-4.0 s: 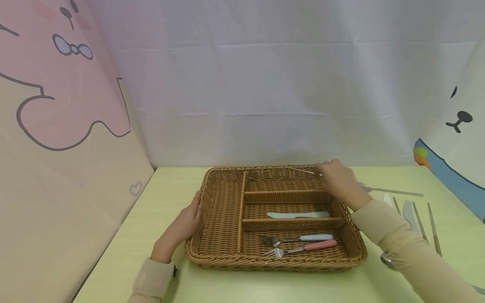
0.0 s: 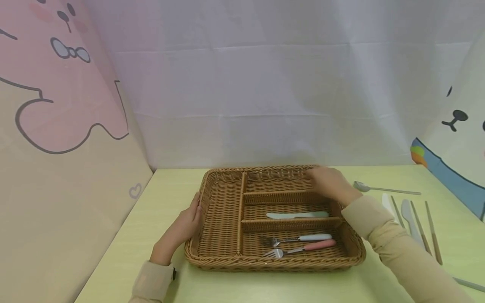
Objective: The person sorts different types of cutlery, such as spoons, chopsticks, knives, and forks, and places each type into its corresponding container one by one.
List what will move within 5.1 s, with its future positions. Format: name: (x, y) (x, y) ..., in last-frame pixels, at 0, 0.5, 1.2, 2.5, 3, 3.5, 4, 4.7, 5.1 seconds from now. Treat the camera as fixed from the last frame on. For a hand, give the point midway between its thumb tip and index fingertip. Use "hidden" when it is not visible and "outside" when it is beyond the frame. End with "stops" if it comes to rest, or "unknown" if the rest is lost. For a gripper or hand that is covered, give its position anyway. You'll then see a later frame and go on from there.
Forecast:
white knife: (390, 210) (390, 210) hidden (390, 214) (387, 210) (383, 206) (378, 202) (367, 194) (356, 191)
right hand: (308, 183) (329, 182) (364, 198) (394, 217) unknown

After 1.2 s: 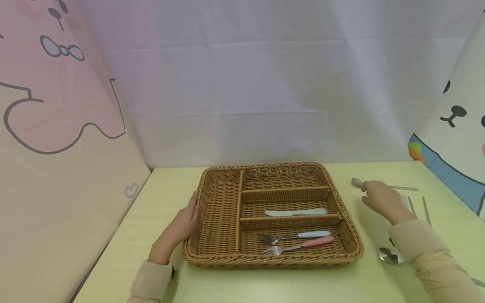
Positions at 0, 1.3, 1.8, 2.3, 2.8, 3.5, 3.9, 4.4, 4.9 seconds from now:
white knife: hidden (388, 213) (385, 209) (381, 205) (377, 201) (366, 194) (356, 190) (340, 187) (320, 188)
right hand: (363, 195) (392, 214) unknown

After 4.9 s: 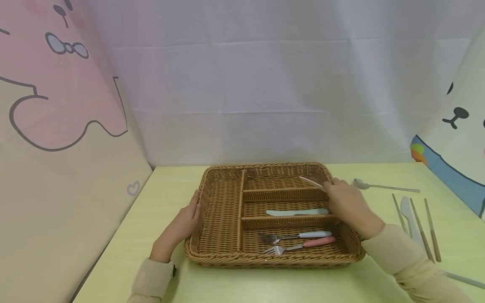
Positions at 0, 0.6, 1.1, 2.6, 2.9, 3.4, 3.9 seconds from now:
white knife: (324, 188) (310, 189) (297, 196) (291, 207) stops
right hand: (329, 193) (314, 193) (299, 197) (291, 205) (291, 205) (292, 202) (297, 197)

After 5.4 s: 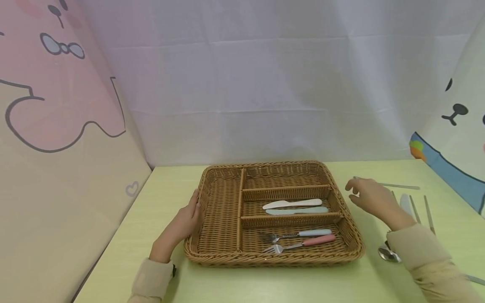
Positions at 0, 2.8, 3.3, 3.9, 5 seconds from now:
metal chopstick with green handle: (394, 196) (395, 213) (388, 202) (374, 189) (338, 174)
right hand: (347, 195) (399, 218) (390, 211) (376, 196) (341, 178)

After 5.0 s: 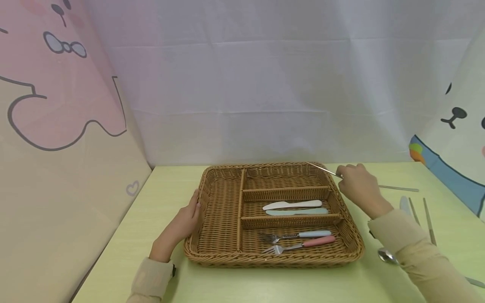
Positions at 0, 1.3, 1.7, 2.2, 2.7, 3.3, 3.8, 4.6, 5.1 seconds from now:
metal chopstick with green handle: (338, 175) (300, 174) (292, 177) (291, 183) (292, 185) hidden hidden hidden hidden
right hand: (341, 179) (301, 174) (291, 182) (290, 183) (290, 186) (291, 189) (293, 185) (304, 177) (320, 176)

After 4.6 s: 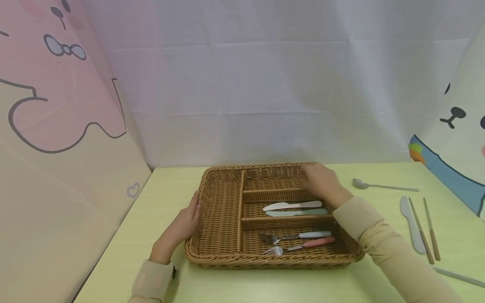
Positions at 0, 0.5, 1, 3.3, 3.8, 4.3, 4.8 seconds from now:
gray knife: (412, 225) (412, 225) (412, 225) hidden hidden hidden (390, 203)
right hand: (304, 177) (320, 177) (341, 178) unknown

